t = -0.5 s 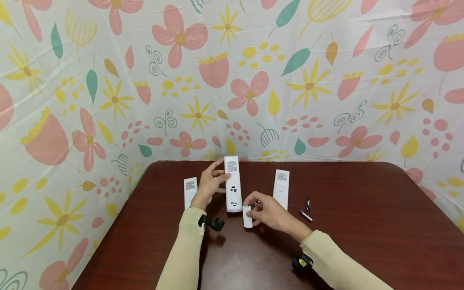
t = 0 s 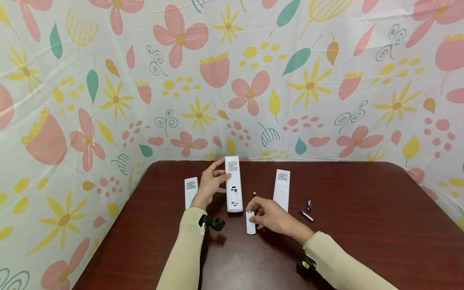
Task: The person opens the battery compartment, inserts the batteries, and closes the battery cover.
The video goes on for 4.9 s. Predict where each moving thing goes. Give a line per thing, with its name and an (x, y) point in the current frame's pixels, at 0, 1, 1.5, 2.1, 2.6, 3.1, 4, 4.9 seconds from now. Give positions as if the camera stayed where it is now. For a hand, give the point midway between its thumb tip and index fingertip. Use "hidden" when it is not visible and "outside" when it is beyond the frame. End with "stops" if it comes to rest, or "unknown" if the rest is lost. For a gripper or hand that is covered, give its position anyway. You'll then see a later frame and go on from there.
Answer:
blue and silver battery: (257, 204) (256, 204) (255, 202) (254, 208) (254, 208) (242, 193) (236, 191) (235, 190)
right hand: (256, 217) (264, 207) (265, 205) (266, 207) (265, 211) (251, 197) (244, 196) (242, 188)

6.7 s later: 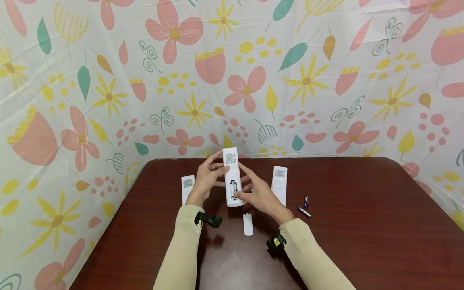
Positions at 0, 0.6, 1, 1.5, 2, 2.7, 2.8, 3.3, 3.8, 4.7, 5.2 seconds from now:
blue and silver battery: hidden hidden (254, 193) (254, 193) (253, 194) (253, 193) (253, 194) (253, 194) (253, 187) (244, 184) (237, 190)
right hand: (243, 178) (249, 176) (259, 179) (260, 189) (260, 194) (259, 195) (260, 196) (260, 194) (260, 183) (250, 178) (243, 182)

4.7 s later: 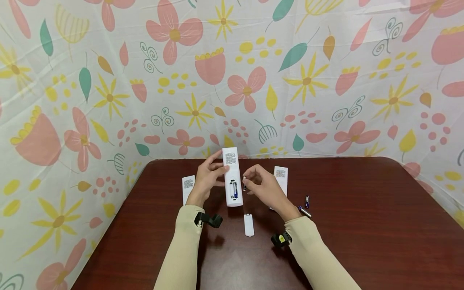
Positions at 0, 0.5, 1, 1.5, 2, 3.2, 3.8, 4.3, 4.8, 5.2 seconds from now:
blue and silver battery: (244, 184) (237, 190) stops
right hand: (251, 178) (244, 183) (240, 186) (243, 181) (247, 169) (248, 170) (248, 170) (248, 172) (247, 174) (250, 178)

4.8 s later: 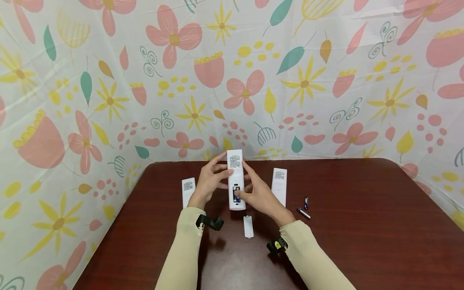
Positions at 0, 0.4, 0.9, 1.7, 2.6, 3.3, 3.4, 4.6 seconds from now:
white battery cover: (249, 226) (249, 226) (249, 226) (249, 226) (251, 226) (255, 223) (255, 220) (243, 192)
right hand: (246, 176) (249, 179) (253, 189) (255, 219) (258, 226) (262, 217) (262, 215) (250, 188)

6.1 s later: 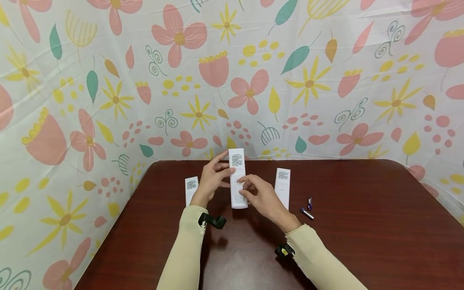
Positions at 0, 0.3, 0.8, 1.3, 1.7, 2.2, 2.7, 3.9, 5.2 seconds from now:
white remote control: (238, 178) (238, 178) (238, 177) (238, 177) (238, 178) (238, 177) (238, 178) (238, 188) (239, 195)
white battery cover: (239, 193) (239, 194) (239, 193) (239, 193) (239, 194) (239, 194) (239, 194) (239, 204) (240, 208)
left hand: (239, 159) (239, 159) (240, 158) (239, 158) (239, 158) (240, 159) (240, 158) (242, 170) (243, 179)
right hand: (246, 188) (247, 185) (250, 168) (249, 168) (249, 169) (249, 169) (249, 169) (250, 182) (250, 189)

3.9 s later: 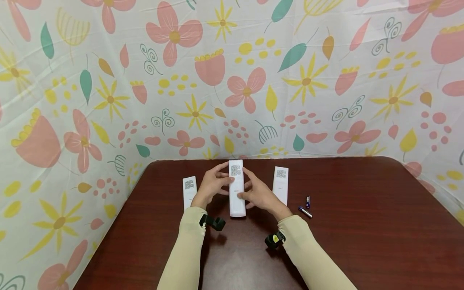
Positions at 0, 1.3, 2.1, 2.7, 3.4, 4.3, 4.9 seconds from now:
left hand: (240, 170) (241, 179) stops
right hand: (248, 181) (248, 188) stops

